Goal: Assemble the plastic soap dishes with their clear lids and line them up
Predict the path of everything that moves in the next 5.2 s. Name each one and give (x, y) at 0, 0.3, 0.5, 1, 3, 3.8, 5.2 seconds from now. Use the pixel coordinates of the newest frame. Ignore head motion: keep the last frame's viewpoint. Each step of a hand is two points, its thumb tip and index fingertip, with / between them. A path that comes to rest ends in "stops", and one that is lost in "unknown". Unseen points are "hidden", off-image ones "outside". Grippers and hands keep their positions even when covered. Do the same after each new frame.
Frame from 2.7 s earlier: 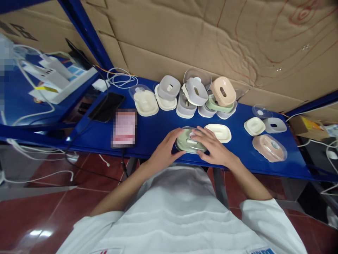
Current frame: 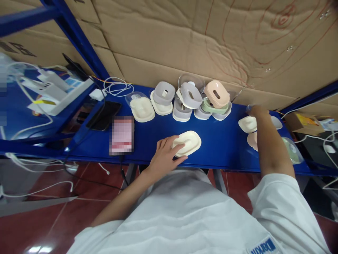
cream soap dish base: (187, 143) (187, 142) (188, 142) (186, 142) (170, 131) stops
clear lid: (256, 100) (256, 98) (232, 129) (214, 135) (221, 129) stops
gray slotted soap tray: (276, 123) (276, 123) (276, 123) (276, 123) hidden (200, 140) (203, 142)
left hand: (186, 156)/(185, 146) (183, 153)/(186, 144) (183, 153)/(187, 144) (179, 153)/(180, 152) (168, 143)/(171, 138) (181, 153)/(189, 141) (196, 150)/(200, 141)

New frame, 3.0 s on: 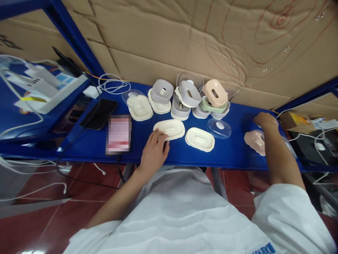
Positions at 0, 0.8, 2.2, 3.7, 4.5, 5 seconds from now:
cream soap dish base: (169, 130) (170, 132) (170, 132) (180, 139) hidden hidden
clear lid: (219, 128) (219, 128) (218, 127) (241, 113) stops
gray slotted soap tray: hidden (199, 139) (202, 141) (240, 116) stops
peach slotted soap tray: (215, 92) (215, 92) (215, 92) (214, 91) (180, 137) (181, 138)
clear lid: hidden hidden hidden hidden (190, 81) (203, 87)
left hand: (167, 142)/(170, 138) (181, 152)/(188, 140) (195, 149)/(199, 140) (177, 150)/(181, 145) (175, 150)/(177, 139) (176, 150)/(178, 143)

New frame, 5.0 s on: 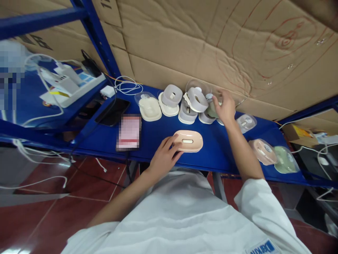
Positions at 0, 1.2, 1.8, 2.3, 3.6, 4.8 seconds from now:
peach slotted soap tray: (188, 141) (194, 148) (189, 147) (189, 148) (268, 126) (258, 126)
clear lid: (211, 95) (195, 146) (190, 145) (190, 146) (269, 124) (259, 124)
gray slotted soap tray: (198, 99) (198, 99) (198, 99) (198, 99) (198, 99) (208, 132)
cream soap dish base: (188, 102) (188, 102) (188, 102) (188, 102) (188, 102) (184, 148)
left hand: (182, 152)/(184, 146) (185, 158)/(187, 140) (184, 157)/(183, 139) (183, 159)/(182, 141) (182, 155)/(185, 145) (182, 158)/(185, 147)
right hand: (213, 98)/(215, 93) (200, 161)/(202, 144) (195, 161)/(193, 146) (195, 162)/(191, 149) (262, 128)/(276, 124) (214, 142)/(209, 136)

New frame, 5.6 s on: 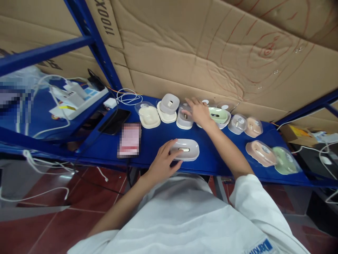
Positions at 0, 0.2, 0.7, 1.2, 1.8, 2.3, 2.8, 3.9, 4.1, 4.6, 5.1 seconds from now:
gray slotted soap tray: (185, 150) (185, 149) (185, 150) (185, 150) (185, 152) (187, 154) (187, 152) (261, 135) (264, 132) stops
clear lid: (185, 111) (186, 113) (185, 147) (186, 148) (186, 149) (187, 151) (187, 149) (261, 127) (265, 130) stops
left hand: (180, 160)/(183, 153) (180, 160)/(182, 156) (181, 161)/(183, 144) (181, 162)/(180, 143) (183, 163)/(181, 146) (183, 164)/(180, 147) unknown
right hand: (184, 111)/(186, 102) (185, 109)/(184, 104) (199, 159)/(193, 148) (194, 161)/(182, 157) (192, 163)/(185, 151) (191, 162)/(182, 156) (191, 165)/(184, 155) (257, 120)/(256, 118) (220, 123)/(219, 114) (187, 136)/(186, 122) (195, 135)/(190, 129)

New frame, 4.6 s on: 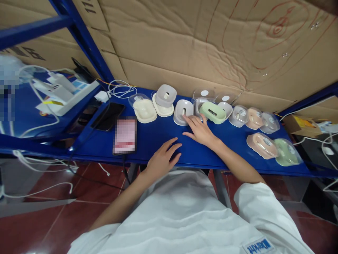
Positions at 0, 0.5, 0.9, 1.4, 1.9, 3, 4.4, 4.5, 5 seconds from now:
gray slotted soap tray: (184, 111) (187, 116) (187, 112) (184, 123) (175, 137) (181, 142) stops
cream soap dish base: (180, 123) (180, 123) (180, 124) (175, 140) hidden hidden hidden hidden hidden
gray slotted soap tray: (166, 95) (166, 95) (166, 95) (166, 95) (166, 95) (191, 113) (212, 137) stops
clear lid: hidden hidden hidden hidden hidden (173, 101) (183, 135) (183, 138) (182, 141)
left hand: (179, 154)/(182, 145) (177, 151)/(179, 138) (177, 152)/(180, 140) (177, 153)/(180, 153) (178, 151)/(176, 135) (176, 153)/(179, 148) (177, 152)/(180, 137) (177, 152)/(181, 138) (178, 153)/(180, 141)
right hand: (186, 130)/(184, 115) (194, 129)/(188, 122) (181, 136)/(179, 131) (184, 139)/(180, 127) (179, 153)/(170, 143) (200, 126)/(193, 118) unknown

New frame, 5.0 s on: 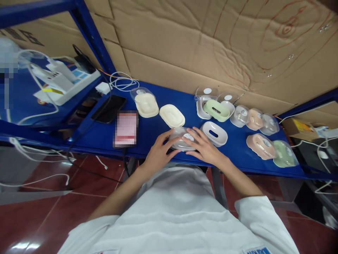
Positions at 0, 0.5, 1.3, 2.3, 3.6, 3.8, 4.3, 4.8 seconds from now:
gray slotted soap tray: (183, 140) (184, 141) (189, 104) (181, 95) stops
gray slotted soap tray: (214, 133) (214, 133) (214, 133) (211, 131) (183, 143) stops
cream soap dish base: (172, 116) (172, 116) (172, 115) (189, 143) hidden hidden hidden hidden
clear lid: (184, 138) (184, 138) (189, 101) (181, 92) stops
clear lid: (141, 94) (141, 94) (141, 94) (141, 94) (185, 115) (196, 126) (183, 140) (183, 140)
left hand: (178, 149)/(181, 137) (178, 150)/(179, 136) (177, 146)/(176, 131) (178, 152)/(184, 143) (177, 153)/(184, 146) (176, 152)/(182, 138) (178, 153)/(180, 134) (179, 154)/(179, 134)
right hand: (187, 152)/(181, 137) (186, 153)/(180, 140) (188, 115)/(187, 100) (213, 142)/(208, 135) (189, 125)/(187, 114) (201, 136)/(198, 126) (192, 155)/(185, 143) (191, 154)/(183, 146)

